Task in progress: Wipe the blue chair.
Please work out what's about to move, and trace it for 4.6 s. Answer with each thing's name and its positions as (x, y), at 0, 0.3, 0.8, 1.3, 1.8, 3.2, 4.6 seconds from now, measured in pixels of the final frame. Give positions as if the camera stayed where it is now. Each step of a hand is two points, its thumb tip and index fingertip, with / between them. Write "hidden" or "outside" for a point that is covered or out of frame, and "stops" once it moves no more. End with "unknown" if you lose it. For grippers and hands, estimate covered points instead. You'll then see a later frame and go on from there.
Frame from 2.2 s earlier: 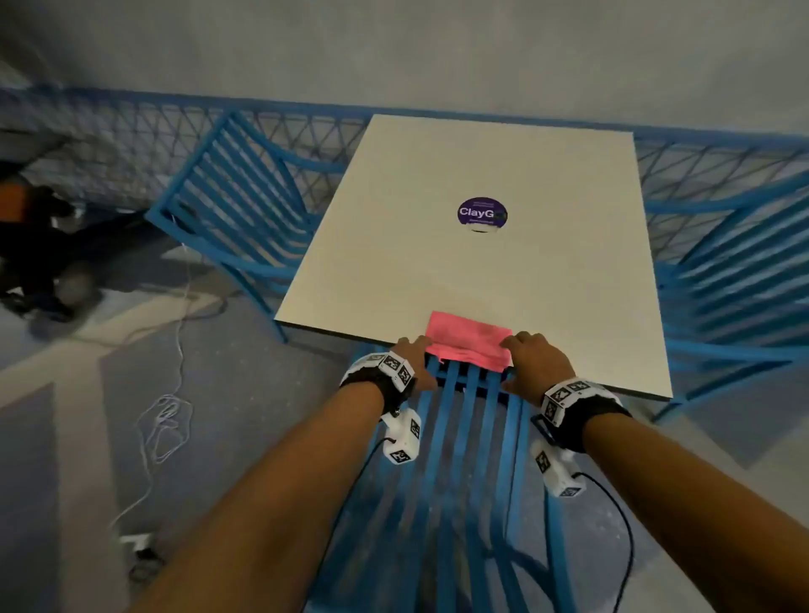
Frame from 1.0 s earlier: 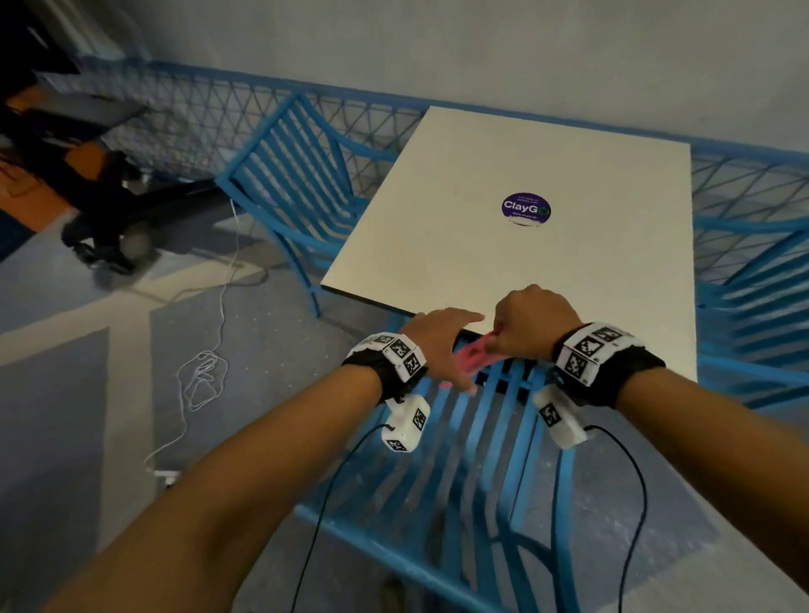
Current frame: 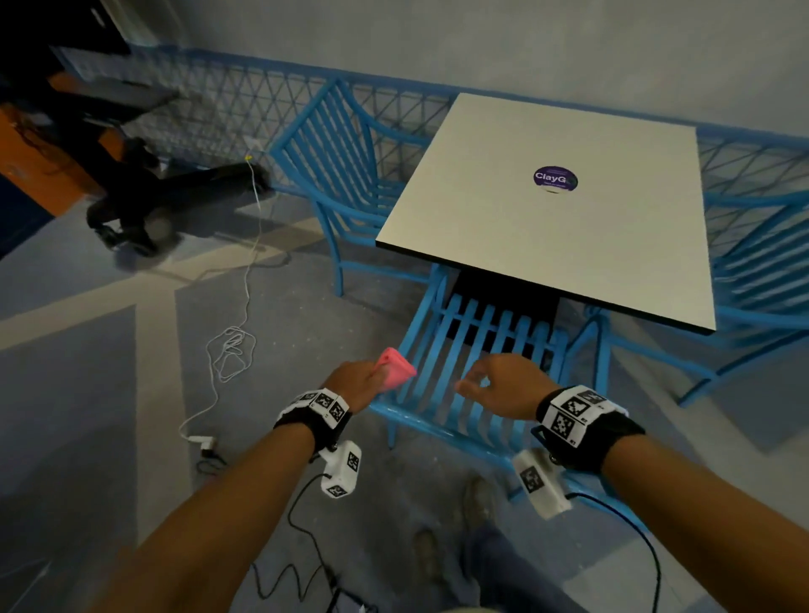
pink cloth: (393, 369) (384, 392) (477, 424) (450, 384) (433, 414) (504, 441) (336, 412)
left hand: (399, 363)/(399, 384) (404, 385)/(397, 401) (498, 412)/(488, 437) (451, 361)/(452, 384) (477, 410)/(467, 427) (528, 429)/(514, 457) (339, 395)/(341, 396)
right hand: (457, 383)/(466, 387) (486, 402)/(494, 403) (528, 430)/(537, 439) (582, 452)/(586, 457) (600, 468)/(605, 470) (695, 520)/(687, 499) (598, 418)/(595, 442)

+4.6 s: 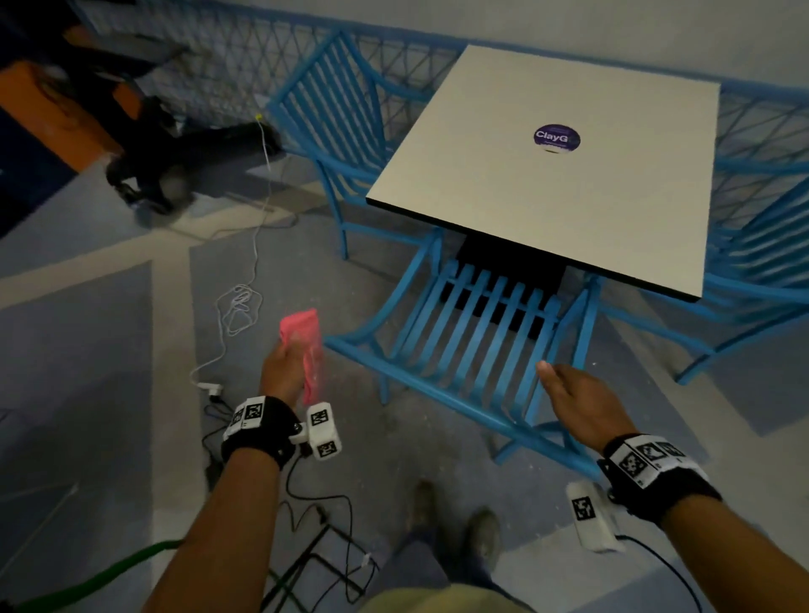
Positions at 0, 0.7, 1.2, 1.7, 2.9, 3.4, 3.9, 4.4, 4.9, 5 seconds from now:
pink cloth: (303, 350) (429, 399) (312, 368) (380, 383) (612, 474) (544, 435) (307, 329) (308, 360) (342, 380) (356, 382)
left hand: (304, 333)/(310, 337) (428, 384)/(440, 383) (315, 358)/(324, 359) (381, 374)/(384, 358) (626, 499)/(625, 477) (540, 410)/(549, 416) (310, 336)/(321, 330) (319, 343)/(313, 348) (347, 366)/(338, 380) (357, 356)/(350, 371)
right hand: (542, 364)/(543, 390) (480, 363)/(492, 377) (489, 365)/(502, 380) (524, 385)/(534, 394) (697, 507)/(701, 499) (670, 477)/(672, 471) (528, 398)/(530, 390) (510, 389)/(512, 380) (550, 407)/(552, 399) (575, 414)/(576, 407)

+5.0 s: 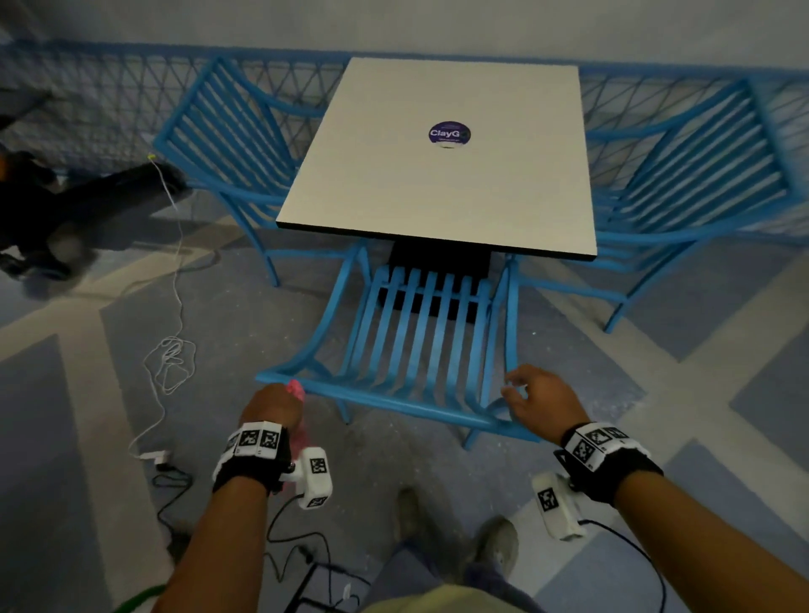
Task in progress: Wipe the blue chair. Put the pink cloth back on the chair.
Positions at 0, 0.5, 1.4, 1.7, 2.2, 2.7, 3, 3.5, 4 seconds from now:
pink cloth: (298, 411) (523, 484) (594, 461) (601, 454) (506, 373) (431, 316) (425, 293) (436, 235) (433, 201)
left hand: (293, 384)/(290, 401) (502, 432)/(501, 457) (583, 460)/(581, 443) (608, 430)/(606, 437) (523, 345)/(505, 360) (409, 314)/(413, 321) (406, 292)/(404, 298) (405, 237)/(393, 243) (407, 212)/(412, 216)
right hand: (506, 388)/(508, 381) (597, 428)/(598, 418) (666, 437)/(664, 438) (629, 401)/(623, 396) (524, 341)/(533, 351) (456, 284)/(464, 297) (454, 275)/(459, 277) (461, 228)/(461, 227) (458, 208)/(456, 204)

